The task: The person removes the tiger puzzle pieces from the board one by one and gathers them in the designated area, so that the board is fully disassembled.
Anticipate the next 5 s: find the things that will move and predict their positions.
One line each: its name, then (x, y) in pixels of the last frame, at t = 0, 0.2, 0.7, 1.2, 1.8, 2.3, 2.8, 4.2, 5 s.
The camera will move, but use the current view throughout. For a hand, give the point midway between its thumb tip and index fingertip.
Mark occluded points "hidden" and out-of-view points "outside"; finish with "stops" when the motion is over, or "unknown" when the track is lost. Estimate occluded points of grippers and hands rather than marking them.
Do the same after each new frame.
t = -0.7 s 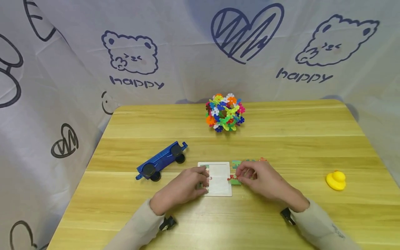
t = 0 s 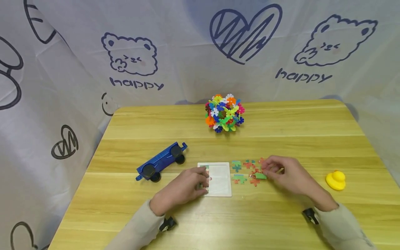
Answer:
green and orange puzzle piece: (259, 175) (264, 175) (268, 178) (269, 178) (269, 175) stops
right hand: (258, 169) (262, 170) (266, 172) (266, 174) (266, 175) (245, 171) (218, 169) (204, 168) (203, 164)

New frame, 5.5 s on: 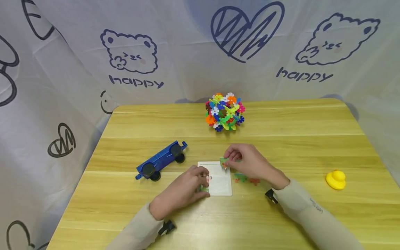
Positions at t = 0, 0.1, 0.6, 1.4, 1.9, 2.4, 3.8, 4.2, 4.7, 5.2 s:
mostly green corner puzzle piece: (224, 164) (227, 165) (237, 174) (241, 193) stops
orange and white tiger puzzle piece: (209, 178) (209, 178) (209, 178) (209, 178) (209, 178) (209, 178) (207, 176) (208, 175) (234, 175) (253, 182)
left hand: (206, 189) (206, 188) (207, 188) (206, 188) (207, 188) (207, 187) (207, 188) (208, 187) (206, 188) (209, 181)
right hand: (223, 160) (226, 161) (237, 171) (241, 188) (240, 191) (228, 183) (206, 174) (208, 173) (234, 172) (252, 179)

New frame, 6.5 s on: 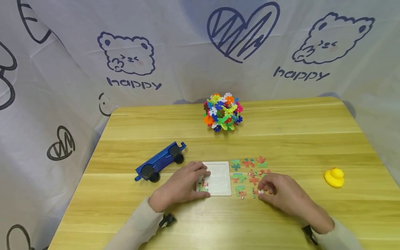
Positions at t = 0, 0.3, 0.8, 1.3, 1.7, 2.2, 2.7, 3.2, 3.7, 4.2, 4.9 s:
green and orange corner puzzle piece: (203, 186) (203, 186) (203, 186) (203, 186) (203, 186) (204, 188) (204, 189) (231, 188) (260, 186) (270, 190) (272, 191)
right hand: (253, 191) (252, 190) (234, 184) (211, 183) (205, 184) (205, 184) (203, 184) (228, 180) (257, 178) (266, 182) (268, 182)

